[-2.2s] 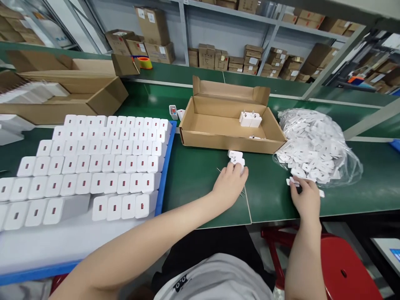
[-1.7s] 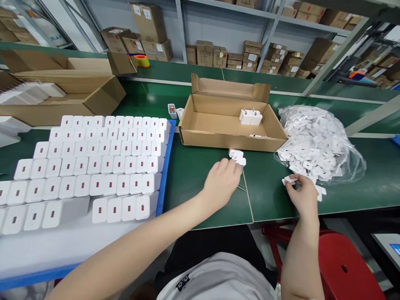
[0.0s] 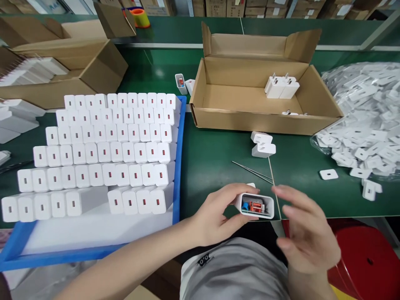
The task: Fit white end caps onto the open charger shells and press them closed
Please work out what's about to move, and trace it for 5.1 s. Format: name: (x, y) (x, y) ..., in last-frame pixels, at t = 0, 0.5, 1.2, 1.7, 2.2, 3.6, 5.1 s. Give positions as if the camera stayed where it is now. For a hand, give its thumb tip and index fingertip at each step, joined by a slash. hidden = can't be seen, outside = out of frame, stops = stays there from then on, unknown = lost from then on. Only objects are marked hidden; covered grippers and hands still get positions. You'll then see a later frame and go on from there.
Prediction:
white charger shell: (256, 206) (241, 206) (243, 192) (247, 195) (247, 193) (255, 223) (254, 213)
white slotted end cap: (251, 186) (251, 186) (255, 197) (257, 206) (252, 195) (261, 226) (255, 215)
left hand: (254, 219)/(258, 196) (257, 229)/(257, 202) (250, 207)/(247, 187) (250, 209)/(256, 184) (247, 208)/(254, 182) (259, 233)/(267, 213) (248, 215)/(266, 202)
right hand: (273, 225)/(274, 205) (261, 221)/(255, 216) (252, 203)/(247, 190) (248, 216)/(265, 201) (239, 202)/(253, 196) (263, 190)/(268, 202) (267, 215)/(258, 192)

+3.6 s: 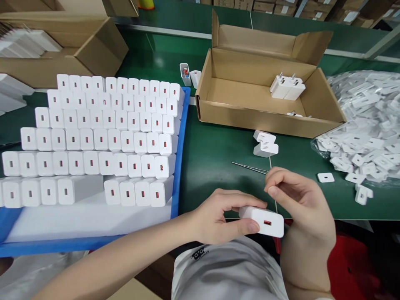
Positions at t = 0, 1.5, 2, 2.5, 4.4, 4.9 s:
white charger shell: (261, 220) (259, 210) (255, 204) (252, 197) (60, 200) (94, 192)
white slotted end cap: (265, 223) (259, 213) (255, 206) (253, 203) (54, 202) (95, 193)
left hand: (263, 230)/(269, 211) (251, 212)/(270, 201) (250, 205)/(263, 195) (250, 199)/(254, 186) (88, 198)/(103, 202) unknown
right hand: (268, 189)/(272, 201) (270, 213)/(262, 190) (263, 205)/(260, 193) (257, 204)/(257, 189) unknown

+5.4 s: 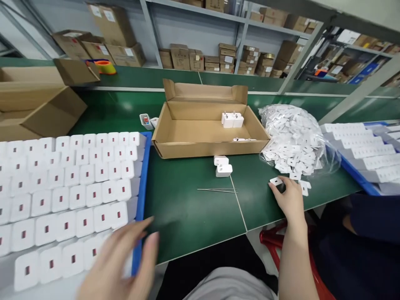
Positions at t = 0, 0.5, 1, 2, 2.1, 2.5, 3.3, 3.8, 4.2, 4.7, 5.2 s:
white charger shell: (224, 171) (225, 167) (228, 179) (212, 216) (211, 216) (216, 222) (222, 225) (222, 236) (224, 235) (198, 201) (200, 208)
white slotted end cap: (276, 181) (276, 185) (266, 185) (226, 213) (223, 217) (218, 213) (209, 205) (209, 205) (209, 205) (216, 204) (223, 203)
left hand: (167, 234)/(171, 215) (225, 181)/(233, 169) (221, 184)/(225, 180) (209, 214)/(220, 203) (208, 212)/(220, 203) (216, 225)/(221, 209) (224, 236)/(229, 218) (223, 250)/(231, 229) (223, 246)/(231, 226) (185, 199)/(205, 193) (187, 207)/(207, 199)
right hand: (272, 182)/(277, 178) (275, 187)/(278, 181) (265, 192)/(266, 182) (228, 231)/(229, 209) (226, 234)/(229, 212) (228, 213)/(220, 202) (228, 231)/(217, 222) (229, 241)/(217, 251) (234, 249)/(221, 246) (225, 213)/(219, 205) (219, 209)/(213, 207)

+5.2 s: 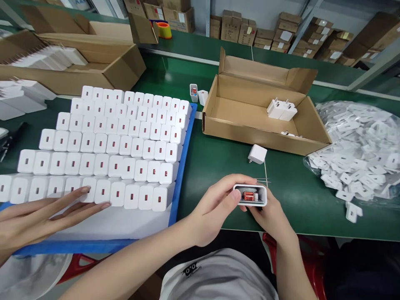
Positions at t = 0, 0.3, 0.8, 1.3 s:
white charger shell: (250, 195) (256, 203) (250, 208) (250, 206)
white slotted end cap: (277, 199) (283, 200) (251, 210) (250, 207)
left hand: (242, 190)/(257, 188) (248, 191)/(260, 197) (251, 199)/(261, 215) (246, 204)/(262, 198)
right hand: (249, 199)/(244, 195) (274, 207)/(282, 206) (261, 219)/(253, 218) (259, 213)/(259, 191)

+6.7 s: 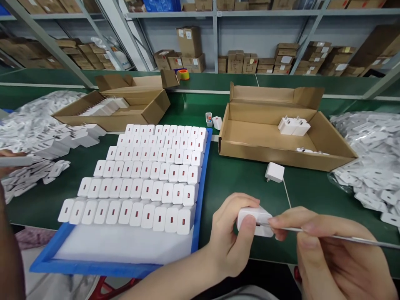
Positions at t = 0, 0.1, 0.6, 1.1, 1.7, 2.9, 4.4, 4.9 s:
white charger shell: (255, 220) (255, 221) (255, 223) (253, 210) (259, 217) (266, 222) (263, 222) (274, 218)
white slotted end cap: (256, 224) (256, 225) (255, 228) (253, 212) (259, 221) (267, 231) (263, 226) (275, 234)
thin metal tweezers: (331, 236) (331, 240) (323, 229) (333, 209) (271, 240) (275, 246) hidden hidden
left hand: (248, 218)/(262, 211) (243, 215)/(261, 213) (244, 215)/(260, 215) (244, 202)/(257, 205) (254, 210)/(266, 212) (265, 231)/(272, 218) (262, 220)/(274, 217) (273, 233)/(279, 205)
right hand: (307, 234)/(309, 244) (306, 235)/(308, 244) (298, 227)/(299, 233) (303, 212)/(299, 205) (263, 221)/(259, 197) (270, 231)/(267, 202) (272, 225)/(270, 218) (283, 234)/(283, 218)

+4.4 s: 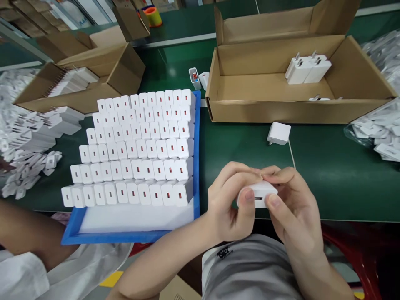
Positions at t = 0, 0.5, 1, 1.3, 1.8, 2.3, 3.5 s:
white charger shell: (258, 193) (273, 188) (270, 188) (268, 190) (270, 190) (270, 193) (277, 190)
white slotted end cap: (258, 198) (273, 206) (270, 204) (267, 204) (269, 208) (270, 202) (278, 194)
left hand: (256, 194)/(272, 187) (268, 210)/(279, 172) (269, 206)/(279, 173) (266, 201)/(275, 177) (262, 207)/(281, 173) (265, 196)/(278, 180) (268, 180)/(280, 179)
right hand: (270, 195)/(268, 188) (282, 203)/(284, 187) (278, 202)/(281, 189) (277, 202)/(279, 193) (266, 215)/(280, 187) (270, 206)/(278, 192) (279, 201)/(284, 186)

